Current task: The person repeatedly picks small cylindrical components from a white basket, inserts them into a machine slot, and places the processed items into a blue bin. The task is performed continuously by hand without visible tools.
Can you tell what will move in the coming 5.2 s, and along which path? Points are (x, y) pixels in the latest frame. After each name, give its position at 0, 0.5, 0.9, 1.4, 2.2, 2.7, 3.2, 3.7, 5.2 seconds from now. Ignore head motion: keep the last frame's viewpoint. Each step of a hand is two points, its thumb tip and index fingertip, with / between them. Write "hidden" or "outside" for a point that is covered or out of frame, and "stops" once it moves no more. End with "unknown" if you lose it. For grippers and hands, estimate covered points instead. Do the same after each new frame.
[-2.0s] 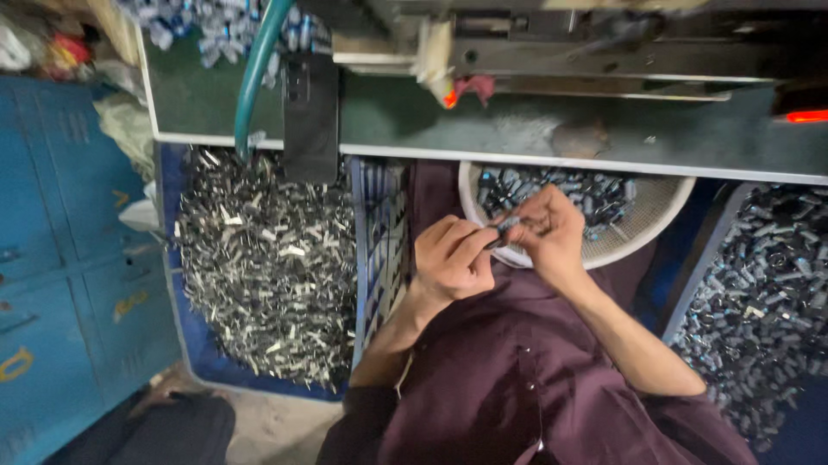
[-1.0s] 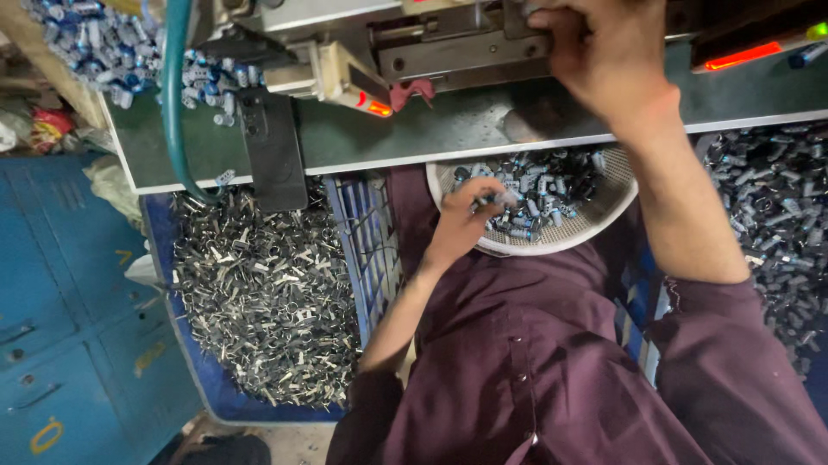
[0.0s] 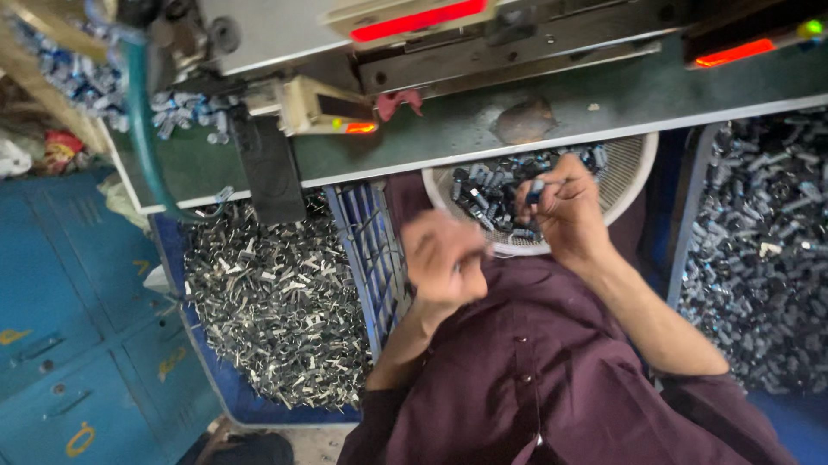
small blue cylindrical component: hidden hidden hidden hidden hidden (525, 209) (529, 209) (553, 60) hidden
left hand: (478, 245)/(480, 243) (435, 243)/(463, 246) (480, 233)/(479, 231) (483, 246)/(489, 234) (506, 187)/(513, 172) (519, 215)/(511, 197) (505, 225)/(515, 214) (446, 223)/(457, 222) (413, 267)/(425, 258)
right hand: (540, 185)/(556, 177) (568, 8)/(546, 4) (510, 218)/(511, 197) (514, 216)/(535, 205) (553, 21)/(527, 8) (546, 209)/(538, 198) (532, 212)/(546, 195) (568, 75)/(579, 70) (526, 154)/(543, 143)

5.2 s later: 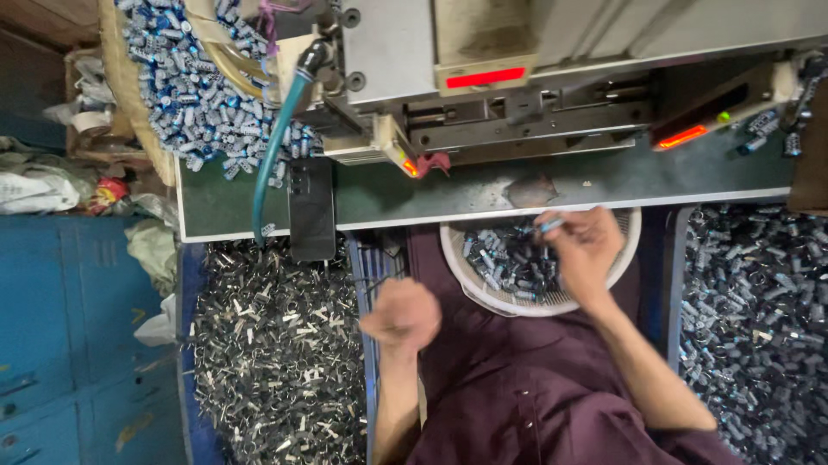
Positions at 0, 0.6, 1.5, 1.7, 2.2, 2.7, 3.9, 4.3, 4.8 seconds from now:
small blue cylindrical component: hidden hidden (544, 277) (545, 263) (542, 263) (542, 125) hidden hidden hidden
small blue cylindrical component: hidden hidden hidden hidden hidden hidden (513, 264) (553, 199) (545, 105)
left hand: (441, 308)/(452, 302) (534, 271)/(533, 256) (546, 283)/(544, 262) (521, 275)/(526, 263) (517, 289)/(529, 272) (499, 294)/(509, 284) (497, 281)/(501, 267) (433, 295)/(437, 278) (508, 282)/(504, 271)
right hand: (546, 226)/(563, 217) (597, 152)/(578, 136) (545, 283)/(547, 253) (539, 272)/(560, 252) (542, 267)/(560, 258) (559, 123)/(557, 119) (513, 271)/(528, 255) (552, 196)/(577, 195) (566, 119)/(559, 107)

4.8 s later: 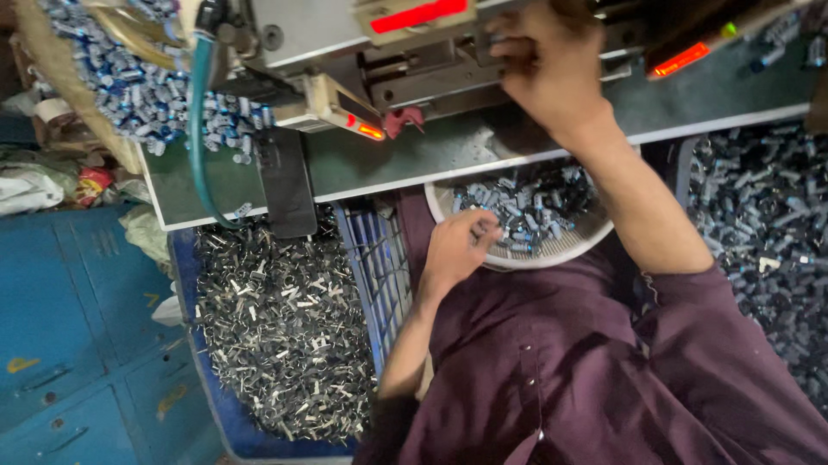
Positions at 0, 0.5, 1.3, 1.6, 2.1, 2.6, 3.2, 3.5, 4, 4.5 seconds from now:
small blue cylindrical component: hidden hidden (542, 211) (527, 200) (510, 49) hidden hidden hidden hidden hidden
small blue cylindrical component: hidden hidden hidden hidden hidden hidden (517, 223) (532, 200) (506, 48) hidden
left hand: (497, 233)/(492, 222) (552, 187)/(548, 179) (532, 217)/(530, 201) (502, 234)/(506, 209) (470, 235)/(479, 229) (465, 239)/(476, 253) (505, 232)/(500, 221) (469, 267)/(464, 258) (501, 218)/(489, 209) (491, 243)/(493, 229)
right hand: (524, 50)/(512, 36) (591, 160)/(588, 156) (548, 213)/(561, 203) (529, 201)/(547, 190) (531, 51)/(525, 37) (507, 219)/(506, 188) (526, 227)/(539, 210) (531, 201)/(549, 188) (533, 46)/(513, 51) (526, 214)/(511, 208)

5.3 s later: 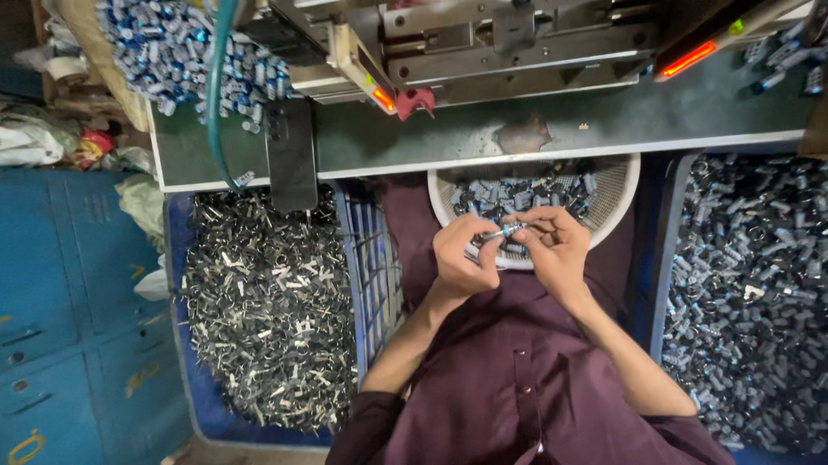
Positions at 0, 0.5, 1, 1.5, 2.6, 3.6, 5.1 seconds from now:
small blue cylindrical component: (512, 229) (547, 204) (535, 88) (508, 27) hidden hidden hidden
black insert with metal prongs: (490, 236) (481, 239) (473, 230) hidden hidden hidden hidden
left hand: (494, 235)/(493, 231) (484, 239)/(485, 234) (485, 229)/(482, 221) (477, 214)/(482, 220) (493, 200)/(487, 188) (372, 215)/(369, 218) (317, 225)/(309, 227)
right hand: (519, 230)/(526, 216) (543, 211)/(558, 200) (550, 92)/(553, 84) (547, 41)/(532, 32) (516, 194)/(529, 184) (551, 60)/(530, 53) (469, 224)/(475, 203)

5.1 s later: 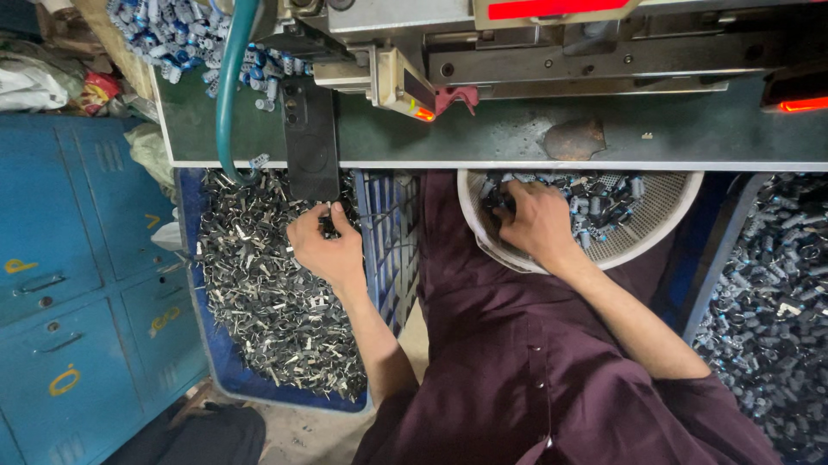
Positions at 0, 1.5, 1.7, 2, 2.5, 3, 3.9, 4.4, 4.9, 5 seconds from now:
small blue cylindrical component: hidden (540, 204) (556, 201) (640, 167) hidden hidden hidden hidden hidden hidden
small blue cylindrical component: hidden hidden hidden hidden hidden (533, 211) (537, 217) (592, 167) hidden hidden
black insert with metal prongs: hidden (502, 218) (524, 215) (462, 208) (467, 245) (484, 229) (495, 228) (265, 273) hidden hidden
left hand: (335, 207)/(327, 209) (532, 210)/(521, 211) (551, 216)/(535, 220) (475, 215)/(474, 218) (483, 223)/(489, 232) (517, 214)/(507, 207) (523, 215)/(522, 206) (227, 278)/(234, 260) (343, 266)/(360, 255) (463, 273)/(466, 249)
right hand: (499, 212)/(509, 189) (545, 203)/(561, 191) (550, 203)/(574, 194) (631, 170)/(649, 153) (550, 201)/(560, 180) (530, 218)/(532, 203) (532, 217)/(562, 212) (575, 188)/(599, 162) (577, 209)/(588, 212) (613, 199)/(627, 206)

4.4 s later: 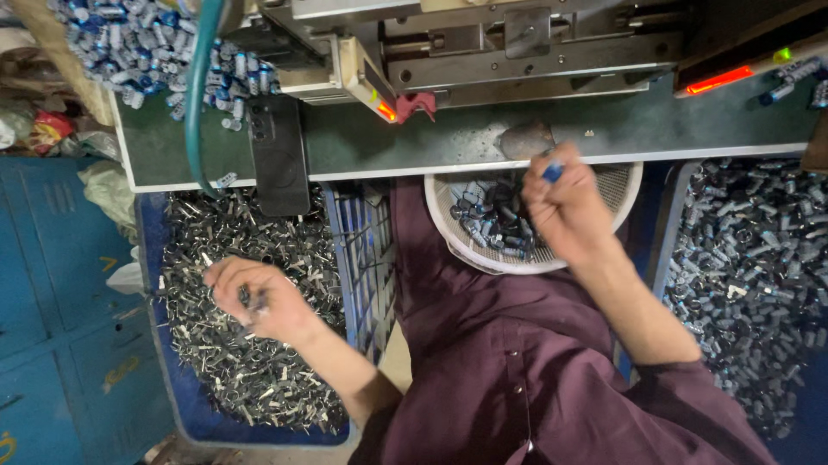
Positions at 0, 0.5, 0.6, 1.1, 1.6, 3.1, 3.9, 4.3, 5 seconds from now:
small blue cylindrical component: hidden hidden hidden hidden hidden hidden hidden (482, 192) (506, 210)
left hand: (209, 306)/(215, 286) (326, 285)/(343, 272) (444, 281)/(445, 258) (487, 248)/(501, 231) (487, 249)/(498, 238) (532, 178)/(546, 169) (460, 190)/(457, 181) (470, 194)/(466, 181) (486, 228)/(497, 209)
right hand: (540, 192)/(558, 166) (544, 213)/(554, 214) (575, 200)/(588, 205) outside (596, 214)/(603, 200) (552, 171)/(570, 160) (565, 23)/(557, 17) (471, 219)/(482, 177) (507, 204)/(520, 192)

